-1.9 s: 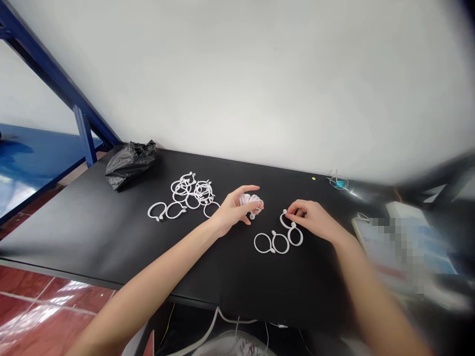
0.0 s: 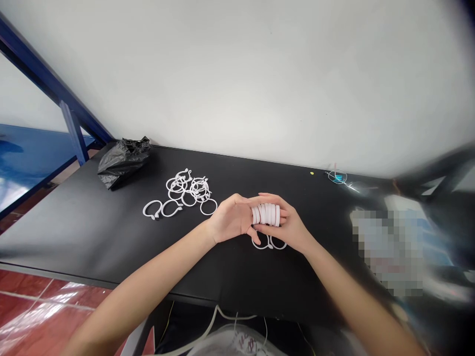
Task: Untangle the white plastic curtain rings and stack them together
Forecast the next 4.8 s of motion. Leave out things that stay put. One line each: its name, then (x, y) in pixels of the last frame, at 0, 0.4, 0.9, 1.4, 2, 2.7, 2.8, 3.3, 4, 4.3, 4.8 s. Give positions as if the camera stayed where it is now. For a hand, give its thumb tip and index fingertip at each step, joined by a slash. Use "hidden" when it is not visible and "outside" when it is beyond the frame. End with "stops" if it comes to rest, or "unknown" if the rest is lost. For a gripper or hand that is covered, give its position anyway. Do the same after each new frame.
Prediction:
stack of white curtain rings: (266, 215) (266, 224) (272, 223) (272, 224) (271, 221) (272, 216) (274, 219) (278, 224) (273, 216) (272, 213) (264, 206)
left hand: (252, 200)/(282, 204) (257, 205)/(288, 223) (284, 240)/(303, 254) (292, 266)/(306, 255) (291, 265)/(297, 251) (291, 256)/(297, 253) (292, 262)/(292, 256) (287, 250)/(254, 249) (270, 225)/(273, 198) (267, 218)/(271, 200) (259, 207)/(263, 210)
right hand: (256, 227)/(259, 196) (260, 226)/(258, 202) (265, 216)/(261, 211) (280, 203)/(256, 208) (276, 197)/(257, 204) (267, 220)/(264, 222) (264, 218)/(264, 220) (272, 218)/(265, 213) (274, 217)/(270, 209) (272, 214)/(268, 207) (261, 214)/(264, 203)

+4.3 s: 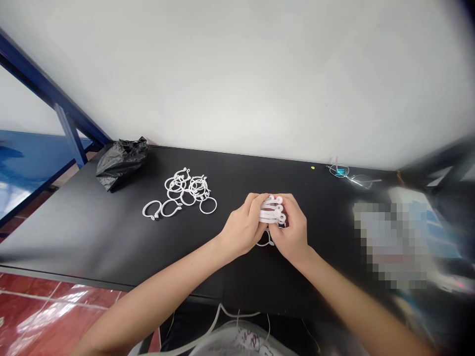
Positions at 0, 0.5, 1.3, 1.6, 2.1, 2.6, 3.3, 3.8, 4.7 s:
stack of white curtain rings: (272, 210) (264, 203) (262, 202) (267, 206) (274, 200) (262, 213) (258, 214) (260, 214) (263, 217)
left hand: (267, 215)/(271, 196) (259, 204)/(264, 207) (259, 205)/(263, 207) (264, 210)/(268, 217) (269, 210)/(268, 197) (255, 214)/(267, 211) (270, 215)/(272, 201) (268, 220)/(273, 193) (265, 219)/(278, 206)
right hand: (272, 211)/(268, 204) (261, 212)/(264, 200) (264, 214)/(263, 206) (261, 226)/(261, 215) (270, 212)/(270, 209) (262, 222)/(257, 225) (250, 242)/(250, 225) (250, 231)/(255, 230) (252, 240)/(257, 234)

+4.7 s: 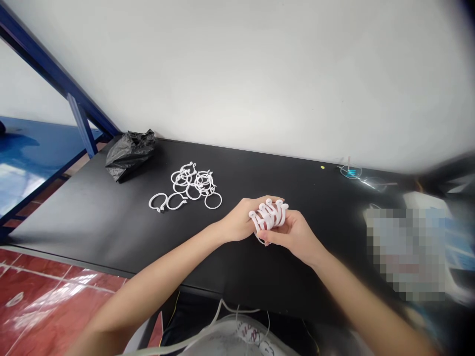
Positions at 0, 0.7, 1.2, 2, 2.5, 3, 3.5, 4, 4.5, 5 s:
stack of white curtain rings: (269, 216) (271, 218) (269, 217) (263, 220) (265, 220) (263, 217) (263, 220) (263, 218) (265, 225) (267, 218)
left hand: (271, 218)/(285, 205) (268, 219)/(275, 215) (272, 217)/(276, 219) (269, 220)/(263, 218) (271, 228)/(270, 227) (266, 219)/(277, 213) (263, 221)/(259, 223) (267, 224)/(262, 224) (274, 242)/(259, 233) (263, 224)/(265, 227)
right hand: (257, 238)/(262, 232) (258, 221)/(263, 228) (262, 222)/(264, 229) (267, 218)/(271, 236) (271, 222)/(279, 248) (277, 212)/(269, 235) (268, 222)/(278, 246) (255, 235)/(256, 228) (256, 243)/(254, 246) (262, 224)/(262, 234)

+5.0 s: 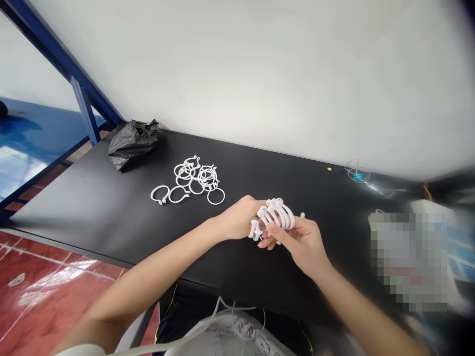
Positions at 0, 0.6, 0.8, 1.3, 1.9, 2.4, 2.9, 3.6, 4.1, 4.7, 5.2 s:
stack of white curtain rings: (272, 218) (273, 225) (274, 226) (272, 220) (278, 221) (278, 221) (275, 213) (283, 218) (289, 211) (290, 213) (298, 219)
left hand: (267, 224)/(268, 227) (274, 236)/(267, 236) (274, 237)/(266, 233) (261, 224)/(251, 227) (269, 231)/(251, 233) (271, 235)/(260, 245) (261, 216)/(259, 229) (271, 222)/(275, 228) (268, 209)/(255, 218) (273, 216)/(263, 229) (274, 220)/(269, 239)
right hand: (267, 224)/(266, 233) (266, 232)/(261, 254) (268, 231)/(262, 250) (266, 221)/(266, 241) (277, 224)/(276, 255) (266, 237)/(270, 250) (258, 230)/(257, 237) (268, 230)/(267, 240) (275, 218)/(271, 230) (276, 223)/(274, 241) (281, 224)/(276, 243)

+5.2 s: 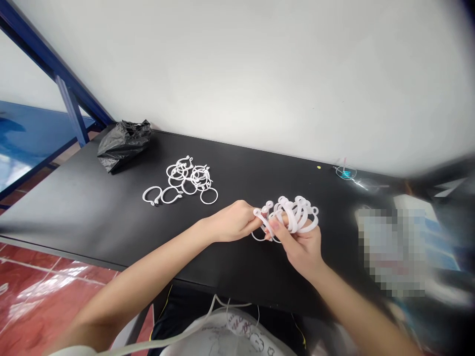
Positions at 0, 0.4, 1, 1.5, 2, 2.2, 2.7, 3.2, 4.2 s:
stack of white curtain rings: (288, 216) (283, 211) (279, 214) (271, 219) (196, 179) (173, 172) (180, 182) hidden hidden
white curtain ring: hidden hidden hidden hidden (294, 225) (294, 225) (294, 225) (299, 225) (253, 203)
white curtain ring: hidden hidden hidden hidden (282, 235) (282, 235) (282, 235) (282, 235) (279, 224)
white curtain ring: (260, 231) (260, 231) (260, 231) (260, 231) (260, 231) (260, 231) (260, 231) (260, 231) (274, 224)
pile of white curtain rings: (184, 180) (184, 180) (184, 180) (184, 180) (184, 180) (184, 180) (184, 180) (199, 185) (184, 182)
left hand: (265, 217)/(261, 235) (265, 214)/(258, 232) (269, 219)/(272, 228) (270, 219)/(277, 207) (194, 177)/(207, 174) (162, 170)/(180, 171) (179, 173)/(179, 162) (205, 180)/(203, 170) (260, 199)/(260, 198)
right hand: (271, 220)/(266, 239) (264, 221)/(267, 237) (262, 227)/(263, 240) (267, 223)/(256, 240) (295, 193)/(281, 199) (292, 193)/(280, 197) (294, 190)/(283, 196) (294, 223)/(297, 218) (276, 215)/(277, 221)

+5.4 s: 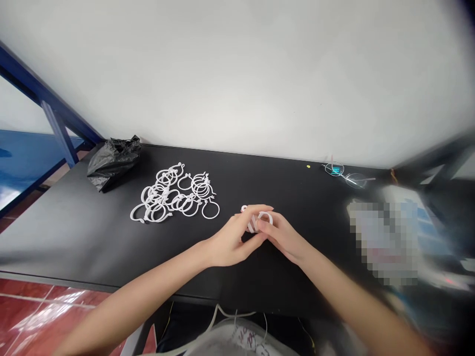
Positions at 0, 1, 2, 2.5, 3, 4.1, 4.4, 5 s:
white curtain ring: (248, 218) (250, 213) (243, 214) (253, 218) (249, 224) (234, 185) hidden hidden
white curtain ring: (264, 221) (261, 232) (242, 221) (260, 218) (254, 222) (238, 185) hidden hidden
white curtain ring: (256, 222) (254, 212) (246, 214) (256, 219) (250, 225) (231, 186) hidden hidden
pile of white curtain rings: (174, 195) (174, 195) (174, 195) (174, 195) (174, 195) (174, 195) (171, 195) (198, 192)
left hand: (265, 234)/(273, 210) (254, 226)/(268, 199) (252, 210)/(261, 207) (253, 219)/(265, 213) (250, 223)/(249, 227) (147, 173)/(151, 168) (154, 177)/(156, 168) (206, 180)/(209, 175)
right hand: (253, 219)/(248, 227) (261, 238)/(249, 215) (244, 238)/(247, 219) (248, 227)/(249, 234) (249, 226)/(243, 237) (228, 199)/(225, 195) (188, 195)/(184, 190) (196, 203)/(203, 177)

